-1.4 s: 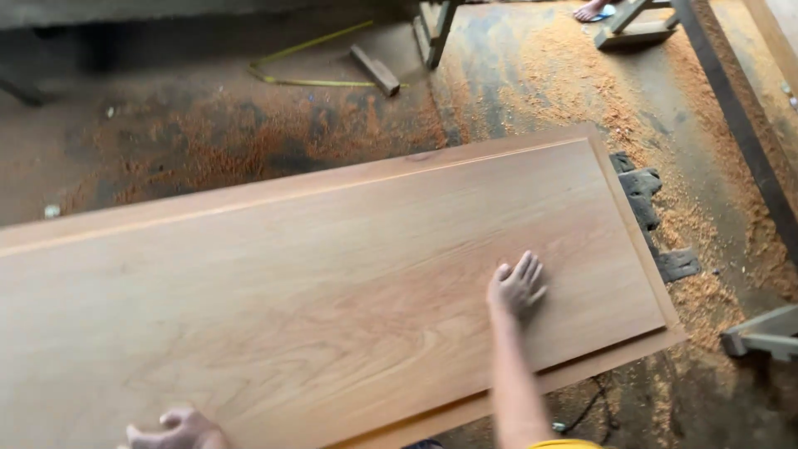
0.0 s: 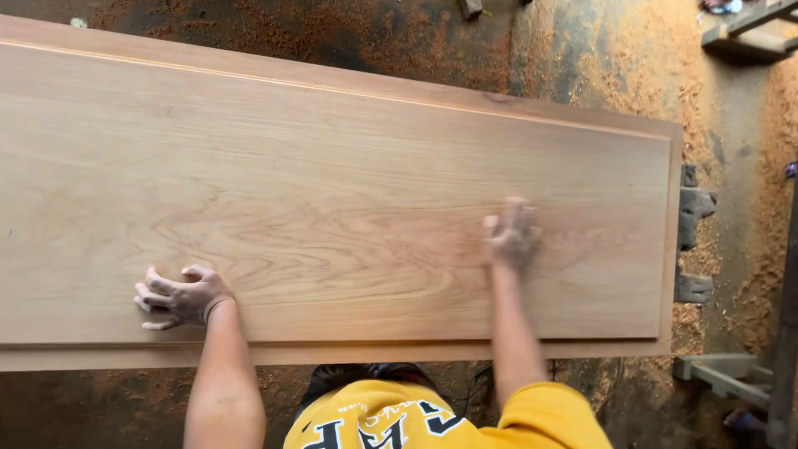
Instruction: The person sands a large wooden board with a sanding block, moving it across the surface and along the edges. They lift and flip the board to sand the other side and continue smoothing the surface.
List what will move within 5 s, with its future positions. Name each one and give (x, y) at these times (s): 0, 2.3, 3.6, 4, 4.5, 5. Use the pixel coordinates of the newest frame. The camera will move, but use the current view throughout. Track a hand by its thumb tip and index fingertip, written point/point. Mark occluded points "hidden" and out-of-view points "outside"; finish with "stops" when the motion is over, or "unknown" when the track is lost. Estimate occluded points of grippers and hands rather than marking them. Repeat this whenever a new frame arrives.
folded sandpaper block: (514, 222) (178, 234) outside (43, 258) (4, 198) outside
left hand: (189, 273)/(154, 271) outside outside outside outside outside
right hand: (481, 221)/(503, 199) (127, 226)/(157, 208) outside (3, 244)/(20, 218) outside outside

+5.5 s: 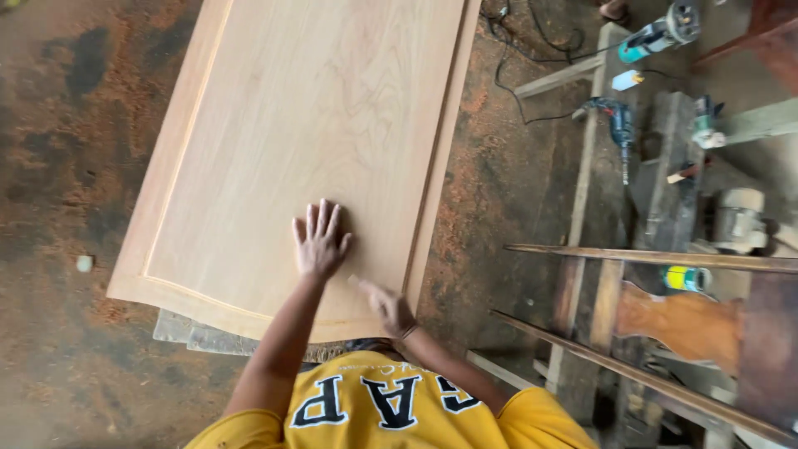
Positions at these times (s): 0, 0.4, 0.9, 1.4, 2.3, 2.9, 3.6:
large wooden panel board: (312, 143) (312, 143) (312, 143) (290, 176) (292, 154) (289, 169) (309, 173)
folded sandpaper block: (364, 287) (431, 269) (305, 283) (466, 335) hidden hidden hidden
left hand: (344, 234)/(330, 204) (108, 250)/(51, 266) (185, 251)/(158, 230) (72, 317)/(99, 296) (89, 272)/(116, 288) (89, 296)/(116, 302) (95, 293)/(119, 296)
right hand: (366, 300)/(354, 289) (433, 284)/(433, 266) (298, 302)/(300, 283) (451, 322)/(464, 311) (416, 309)/(413, 307) (411, 313)/(415, 314) (418, 316)/(423, 315)

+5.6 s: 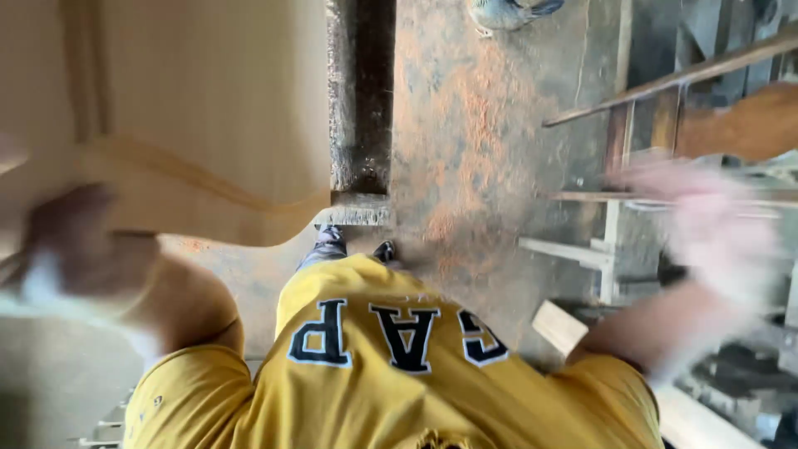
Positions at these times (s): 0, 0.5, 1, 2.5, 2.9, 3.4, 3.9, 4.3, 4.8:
large wooden panel board: (187, 100) (275, 90) (239, 72) (503, 181) (593, 59) (468, 32) (491, 30) (469, 61) (388, 87)
folded sandpaper block: (648, 181) (638, 140) (629, 93) hidden hidden hidden hidden hidden hidden
left hand: (72, 167)/(77, 194) (225, 137)/(203, 162) (143, 161)/(150, 169) (490, 211)/(500, 216) (555, 187)/(562, 205) (644, 203)/(653, 202) (554, 214)/(555, 192) (381, 195)/(375, 216) (320, 189)/(320, 203)
right hand: (702, 154)/(641, 153) (614, 171)/(643, 152) (645, 116)/(635, 84) outside (535, 325)/(524, 315) (474, 233)/(499, 199) (514, 204)/(525, 193) (535, 192)/(542, 187) (472, 183)/(475, 185)

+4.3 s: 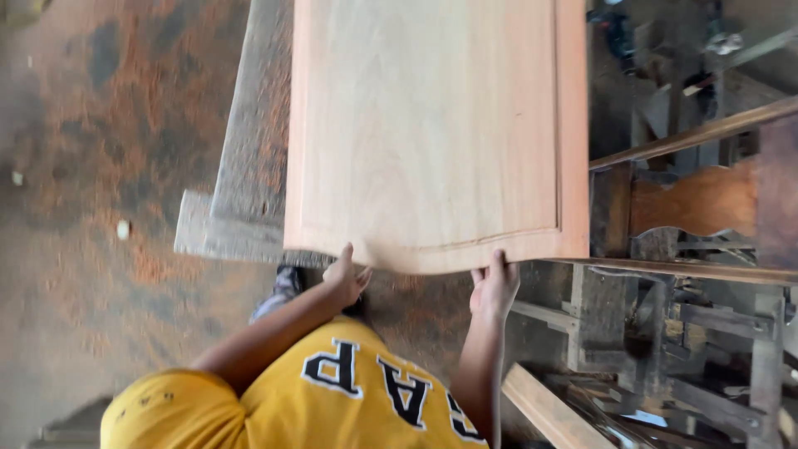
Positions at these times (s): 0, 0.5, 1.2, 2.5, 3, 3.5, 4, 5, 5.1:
large wooden panel board: (436, 125) (378, 140) (335, 130) (323, 106) stops
folded sandpaper block: hidden hidden hidden (327, 163) (325, 183) (322, 188) (353, 188) (325, 206) (311, 219)
left hand: (349, 242)/(343, 262) (292, 232)/(291, 245) (258, 239)/(255, 255) (326, 166)/(336, 137) (321, 206)/(319, 154) (316, 235)/(275, 184) (275, 195)/(259, 160) (280, 166)/(283, 139) (279, 167)/(283, 140)
right hand: (497, 250)/(505, 246) (442, 238)/(445, 240) (388, 260)/(388, 266) (367, 154)/(352, 134) (378, 169)/(360, 134) (382, 171)/(356, 129) (355, 221)/(364, 202) (307, 205)/(322, 185) (303, 219)/(311, 202)

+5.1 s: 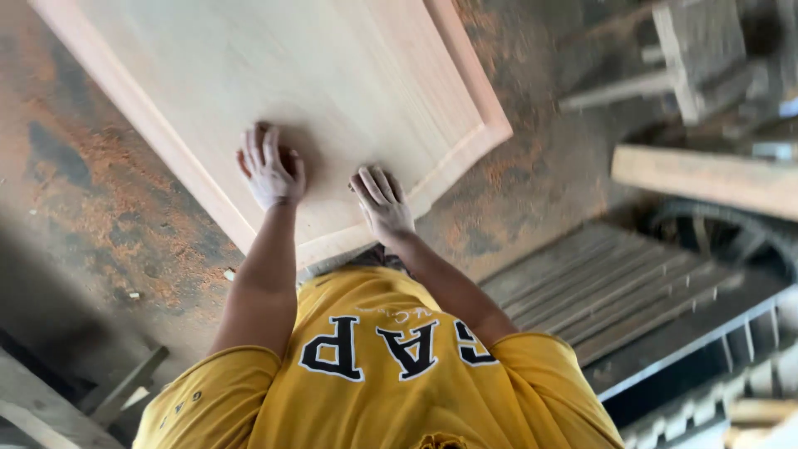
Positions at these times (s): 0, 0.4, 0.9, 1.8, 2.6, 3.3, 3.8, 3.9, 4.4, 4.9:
folded sandpaper block: (368, 185) (420, 177) (408, 181) (463, 132) (461, 130) (450, 141) (388, 199) (406, 190) (414, 184) (384, 208)
left hand: (295, 155)/(275, 127) (293, 154)/(275, 126) (294, 145)/(274, 119) (245, 84)/(216, 48) (247, 79)/(219, 41) (243, 85)/(214, 41) (243, 82)/(218, 41) (238, 85)/(214, 46) (236, 85)/(212, 46) unknown
right hand: (361, 190)/(355, 169) (417, 191)/(422, 166) (408, 183)/(425, 164) (455, 140)/(468, 136) (458, 133)/(472, 123) (435, 151)/(449, 142) (385, 196)/(402, 196) (388, 196)/(405, 193) (390, 193)/(409, 189) (356, 217)/(377, 217)

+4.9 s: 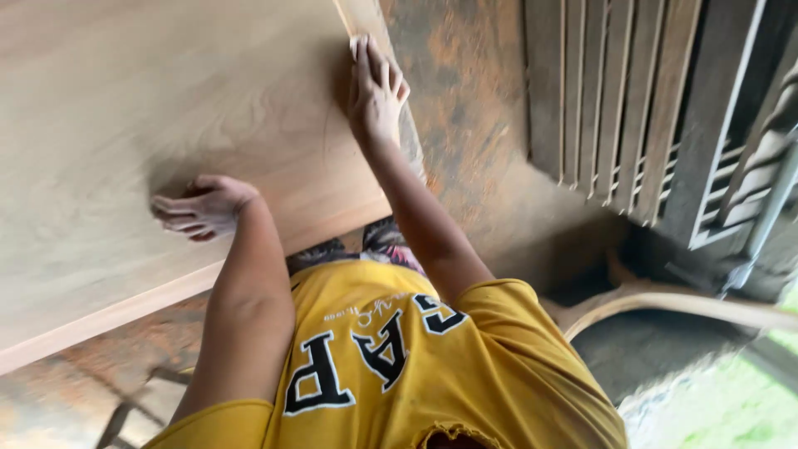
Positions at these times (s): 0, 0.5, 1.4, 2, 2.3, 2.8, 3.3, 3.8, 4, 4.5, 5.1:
folded sandpaper block: (358, 50) (361, 86) (397, 194) (366, 172) (378, 197) (347, 31) outside (443, 95) outside outside outside
right hand: (363, 94)/(368, 63) (364, 118)/(373, 93) (385, 202)/(394, 182) (378, 193)/(385, 175) (375, 209)/(380, 191) (352, 45)/(346, 17) outside (436, 92)/(421, 80) outside outside outside

